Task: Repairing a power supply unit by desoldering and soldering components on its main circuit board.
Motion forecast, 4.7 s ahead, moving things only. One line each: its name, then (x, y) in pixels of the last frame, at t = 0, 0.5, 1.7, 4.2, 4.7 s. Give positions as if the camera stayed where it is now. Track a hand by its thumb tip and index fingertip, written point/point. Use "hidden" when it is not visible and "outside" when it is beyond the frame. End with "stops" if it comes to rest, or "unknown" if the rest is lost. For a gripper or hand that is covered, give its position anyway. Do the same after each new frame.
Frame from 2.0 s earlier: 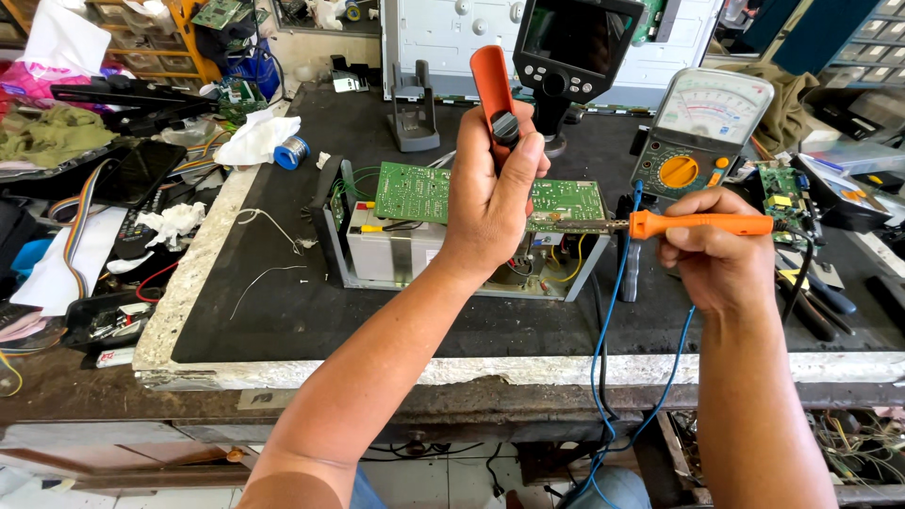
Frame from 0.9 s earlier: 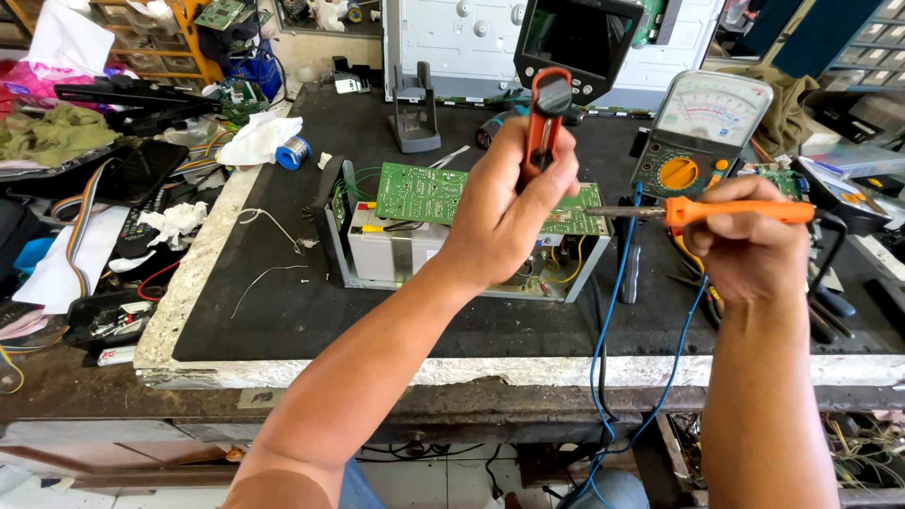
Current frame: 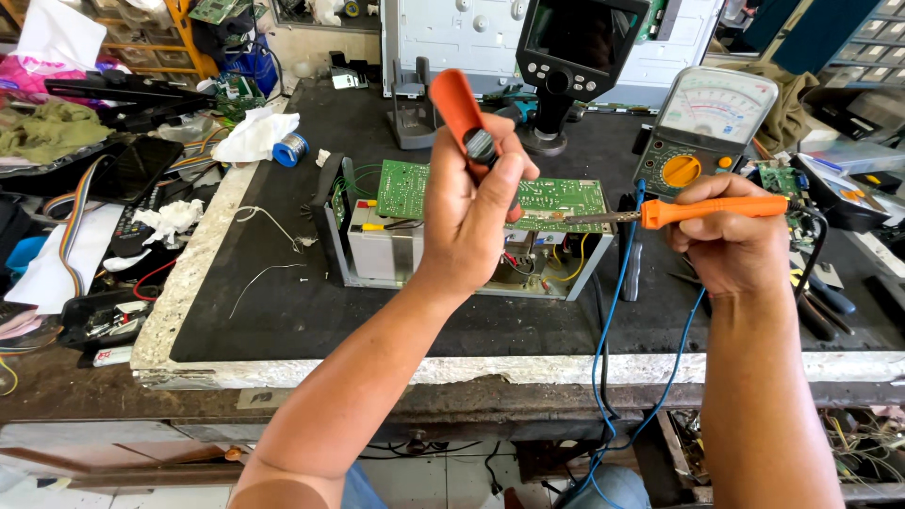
orange and black desoldering pump: (475, 141) (528, 106) (521, 107) (298, 249) (298, 249)
orange soldering iron: (676, 211) (671, 210) (658, 206) hidden hidden
open power supply unit with green circuit board: (464, 232) (464, 232) (464, 232) (464, 232) (480, 224)
left hand: (509, 164)/(509, 143) (554, 131)/(556, 105) (545, 128)/(549, 106) (381, 217)/(332, 162) (373, 182)/(357, 149)
right hand: (697, 232)/(686, 207) (686, 230)/(682, 199) (680, 222)/(672, 199) outside/(904, 285) (589, 259)/(607, 246)

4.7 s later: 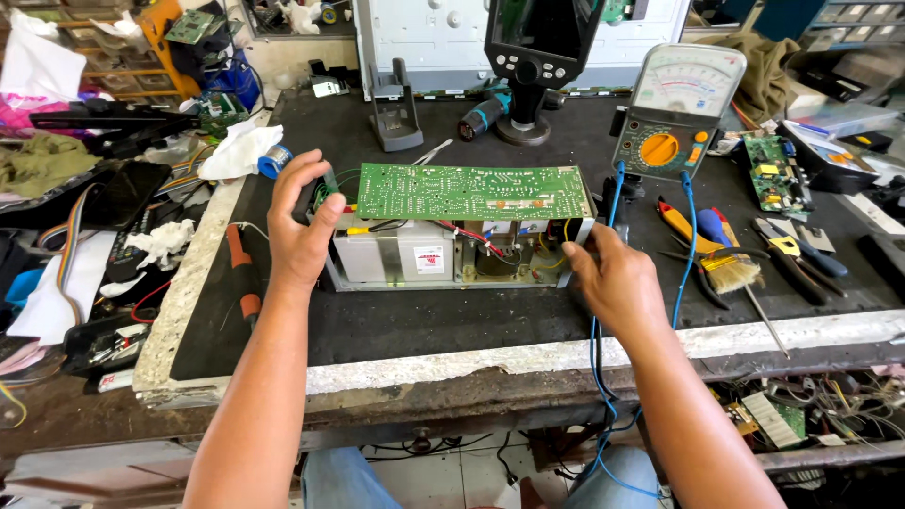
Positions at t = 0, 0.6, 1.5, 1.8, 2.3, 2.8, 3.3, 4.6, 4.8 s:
open power supply unit with green circuit board: (452, 229) (448, 231) (455, 232) (456, 231) (455, 251) (453, 238) (452, 238) (453, 250) (453, 256)
left hand: (343, 196)/(325, 165) (551, 238)/(563, 161) (385, 211)/(348, 141) (335, 199)/(316, 163) (331, 172)/(326, 186) (341, 176)/(329, 191) (341, 177)/(333, 192) (333, 186)/(325, 187) (323, 201)/(314, 186)
right hand: (570, 253)/(588, 238) (569, 240)/(596, 248) (566, 251)/(582, 253) (567, 246)/(586, 258) (579, 230)/(604, 250) (570, 212)/(587, 232) (569, 208)/(583, 229) (579, 235)/(603, 257) (586, 253)/(609, 271)

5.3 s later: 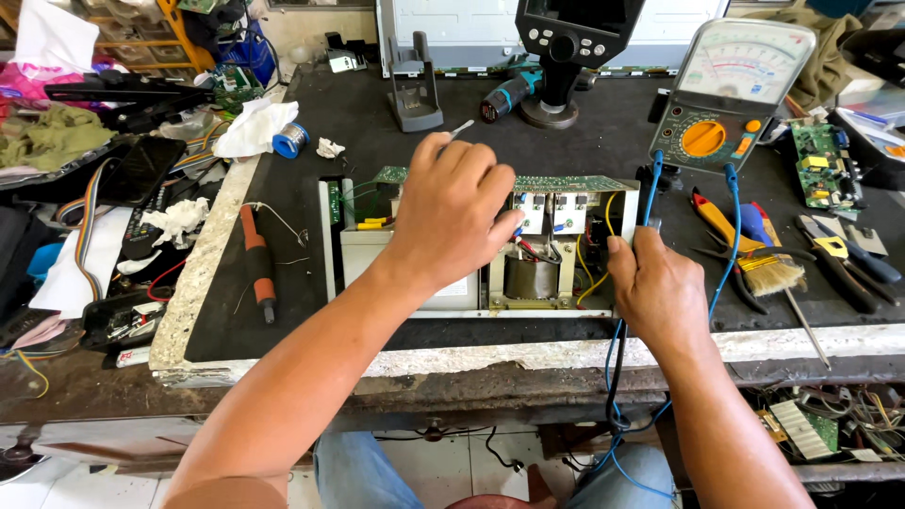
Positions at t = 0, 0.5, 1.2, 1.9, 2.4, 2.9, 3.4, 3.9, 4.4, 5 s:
open power supply unit with green circuit board: (478, 247) (478, 246) (479, 246) (479, 246) (479, 245) (480, 254) (462, 250) (464, 258) (489, 274) (485, 279)
left hand: (512, 207)/(495, 185) (529, 191)/(514, 184) (532, 178)/(521, 183) (532, 178)/(519, 186) (533, 173)/(522, 183) (535, 182)/(514, 202) (549, 175)/(508, 197) (565, 215)/(517, 231) (550, 234)/(539, 264) (550, 247)/(542, 273)
right hand: (613, 244)/(636, 264) (612, 239)/(634, 259) (614, 237)/(631, 258) (612, 236)/(632, 257) (611, 234)/(632, 255) (607, 252)/(629, 269) (605, 240)/(619, 242) (612, 271)/(628, 257) (674, 293)/(684, 273) (881, 255)/(897, 240)

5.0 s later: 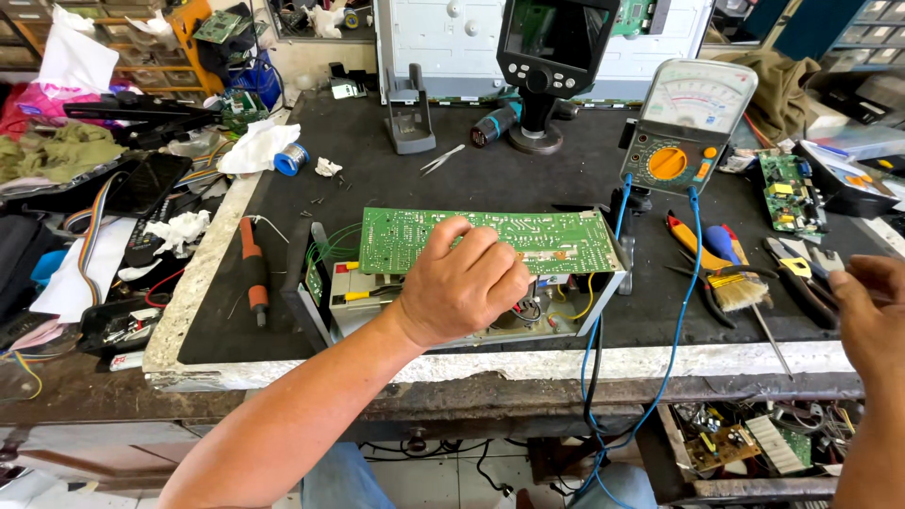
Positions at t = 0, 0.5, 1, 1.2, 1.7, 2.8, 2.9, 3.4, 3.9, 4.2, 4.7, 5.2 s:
dark metal tweezers: hidden hidden hidden hidden hidden hidden hidden hidden (709, 249) (591, 256) (584, 261) (584, 260)
left hand: (519, 251)/(511, 274) (538, 278)/(514, 283) (505, 314)/(532, 284) (501, 305)/(532, 277) (500, 312)/(529, 283) (493, 312)/(541, 278) (493, 313)/(542, 278) (498, 316)/(544, 279) (500, 316)/(542, 274) (502, 319)/(542, 274) stops
right hand: (840, 273)/(854, 259) (828, 278)/(844, 264) (822, 286)/(839, 270) (828, 291)/(845, 274) (844, 289)/(862, 274) (851, 292)/(849, 295) (843, 294)/(842, 296) (832, 281)/(843, 278) (731, 256)/(734, 232) (628, 269)/(615, 252) (611, 269)/(590, 254) (612, 270)/(594, 251)

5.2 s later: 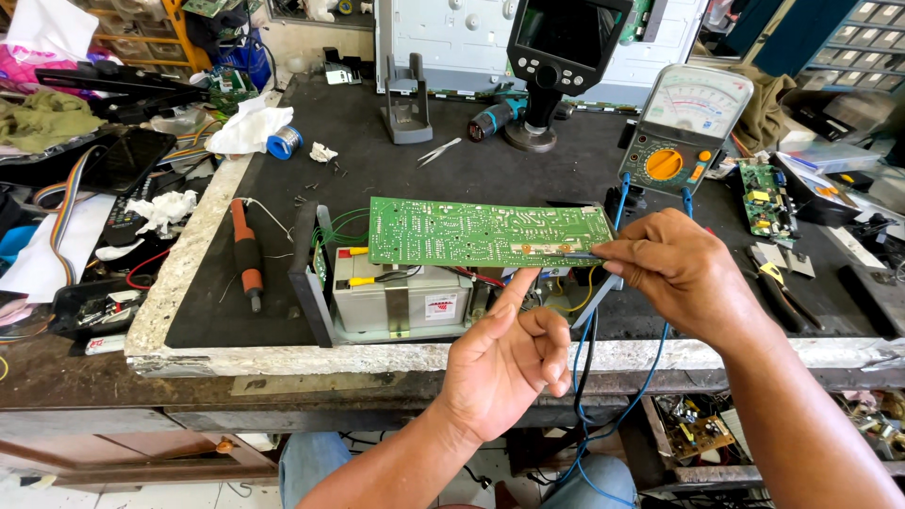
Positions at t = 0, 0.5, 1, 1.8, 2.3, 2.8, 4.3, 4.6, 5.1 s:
dark metal tweezers: (583, 256) (582, 255) (583, 255) (579, 253) (581, 256) (578, 258) (586, 246) (571, 248) (562, 258)
left hand: (512, 311)/(541, 262) (503, 301)/(543, 267) (496, 293)/(544, 275) (501, 293)/(545, 272) (492, 294)/(545, 273) (482, 295)/(544, 266) (493, 301)/(542, 269) stops
right hand: (609, 267)/(593, 248) (607, 266)/(591, 248) (608, 264)/(592, 247) (603, 260)/(588, 251) (604, 260)/(590, 249) (605, 265)/(595, 258) (610, 255)/(592, 243) (589, 259)/(571, 246) (595, 267)/(576, 265)

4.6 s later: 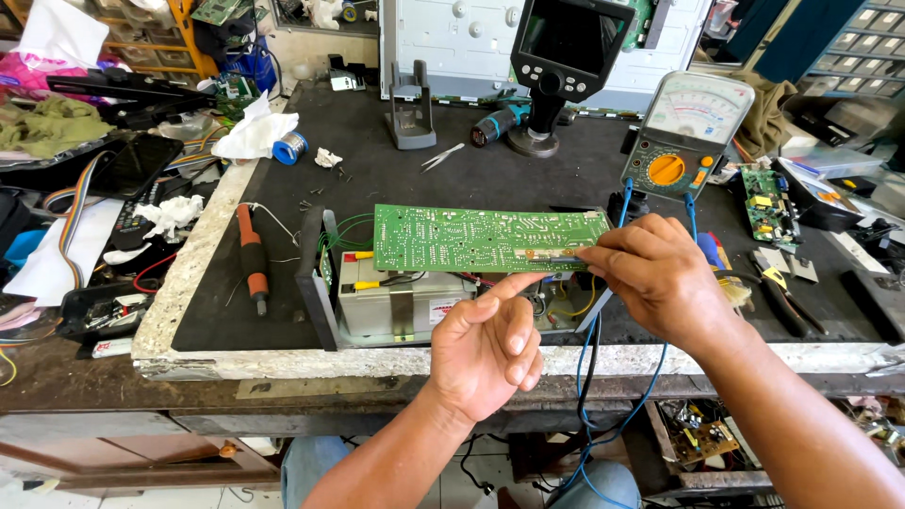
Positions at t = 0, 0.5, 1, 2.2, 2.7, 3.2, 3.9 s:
dark metal tweezers: (574, 254) (566, 265) (577, 262) (569, 262) (580, 264) (594, 255) (821, 243)
right hand: (593, 265)/(575, 252) (598, 273)/(580, 271) (609, 272)/(589, 267) (600, 266)/(574, 263) (597, 272)/(567, 269) (625, 269)/(593, 266) (803, 280)/(815, 270)

